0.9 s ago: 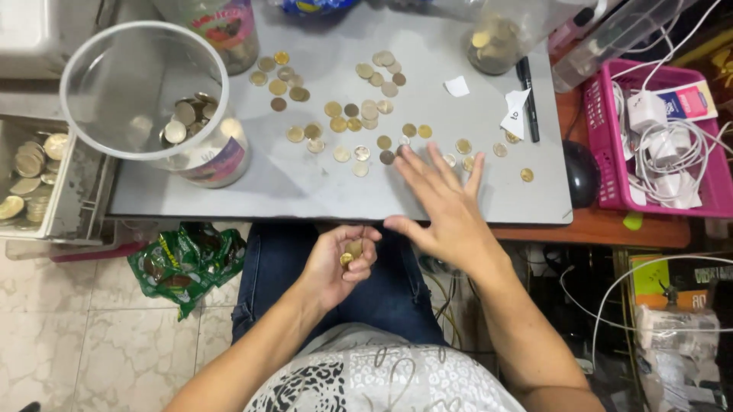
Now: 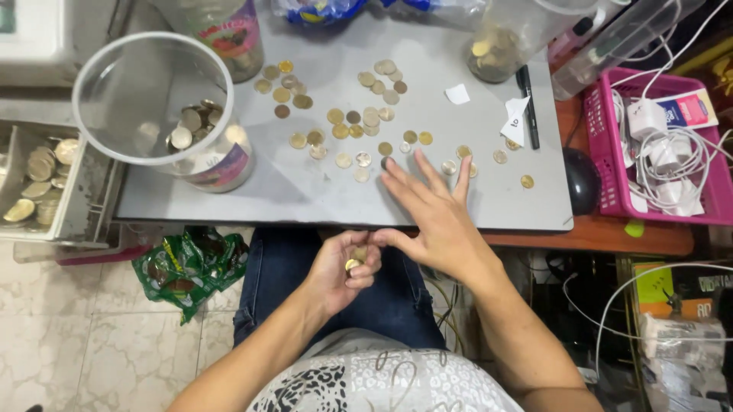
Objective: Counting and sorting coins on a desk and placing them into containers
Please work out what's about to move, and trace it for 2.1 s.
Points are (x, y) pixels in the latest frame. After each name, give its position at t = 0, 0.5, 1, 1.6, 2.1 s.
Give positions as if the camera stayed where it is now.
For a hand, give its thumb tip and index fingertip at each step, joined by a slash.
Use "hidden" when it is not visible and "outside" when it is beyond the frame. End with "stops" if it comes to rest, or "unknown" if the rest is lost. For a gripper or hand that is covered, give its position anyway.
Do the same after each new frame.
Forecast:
handful of coins: (355, 261) (351, 262) (354, 259) (347, 259) (323, 261)
brass coin: (385, 149) (360, 231) hidden hidden hidden
gold coin: (340, 130) (340, 130) (340, 130) (340, 130) (323, 208)
left hand: (364, 232)/(381, 239) (361, 234)/(382, 239) (363, 232)/(385, 236) (351, 231)/(372, 235) (329, 231)/(350, 232)
right hand: (368, 246)/(378, 185) (372, 266)/(370, 210) (386, 246)/(392, 190) (340, 229)/(339, 166) (326, 263)/(317, 202)

